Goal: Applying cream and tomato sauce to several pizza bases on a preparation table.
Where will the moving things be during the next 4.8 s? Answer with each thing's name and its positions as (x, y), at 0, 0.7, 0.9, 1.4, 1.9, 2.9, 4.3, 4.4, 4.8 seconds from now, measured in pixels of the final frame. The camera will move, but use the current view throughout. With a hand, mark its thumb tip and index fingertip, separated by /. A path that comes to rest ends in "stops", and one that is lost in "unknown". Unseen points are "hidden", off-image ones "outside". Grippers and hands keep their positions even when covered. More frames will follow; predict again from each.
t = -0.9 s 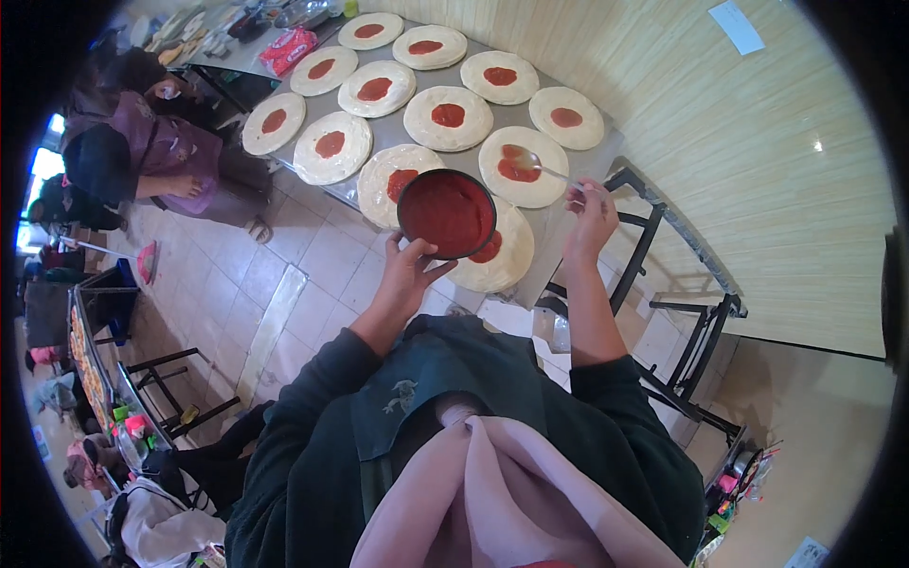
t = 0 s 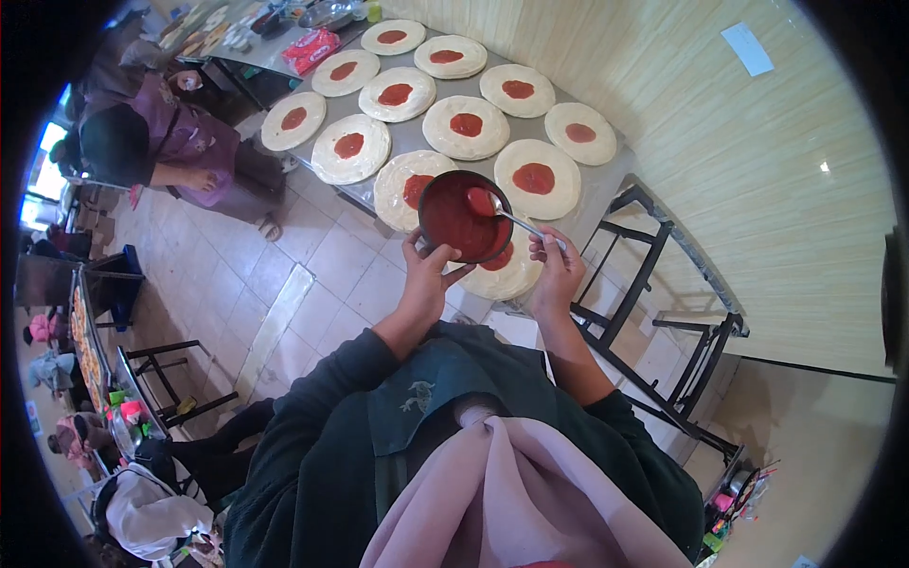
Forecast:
dark round bowl of tomato sauce: (464, 217) (481, 187) (461, 202) (440, 214) (445, 207) (406, 234) (365, 249) (363, 251) (368, 243)
metal spoon: (514, 219) (582, 144) (606, 130) (602, 139) (494, 212) (450, 216) (462, 178) (454, 178) (454, 175)
left hand: (454, 253)/(425, 230) (462, 214)/(467, 208) (442, 233)/(448, 222) (425, 245)/(427, 232) (444, 246)/(405, 224) (404, 269)/(377, 254) (366, 282)/(348, 273) (364, 284)/(348, 274) (370, 276)/(349, 268)
right hand: (549, 236)/(544, 227) (613, 168)/(607, 162) (619, 142)/(619, 137) (631, 159)/(626, 154) (512, 221)/(509, 214) (492, 218)/(483, 213) (495, 180)/(489, 176) (482, 183)/(475, 179) (483, 178)/(477, 173)

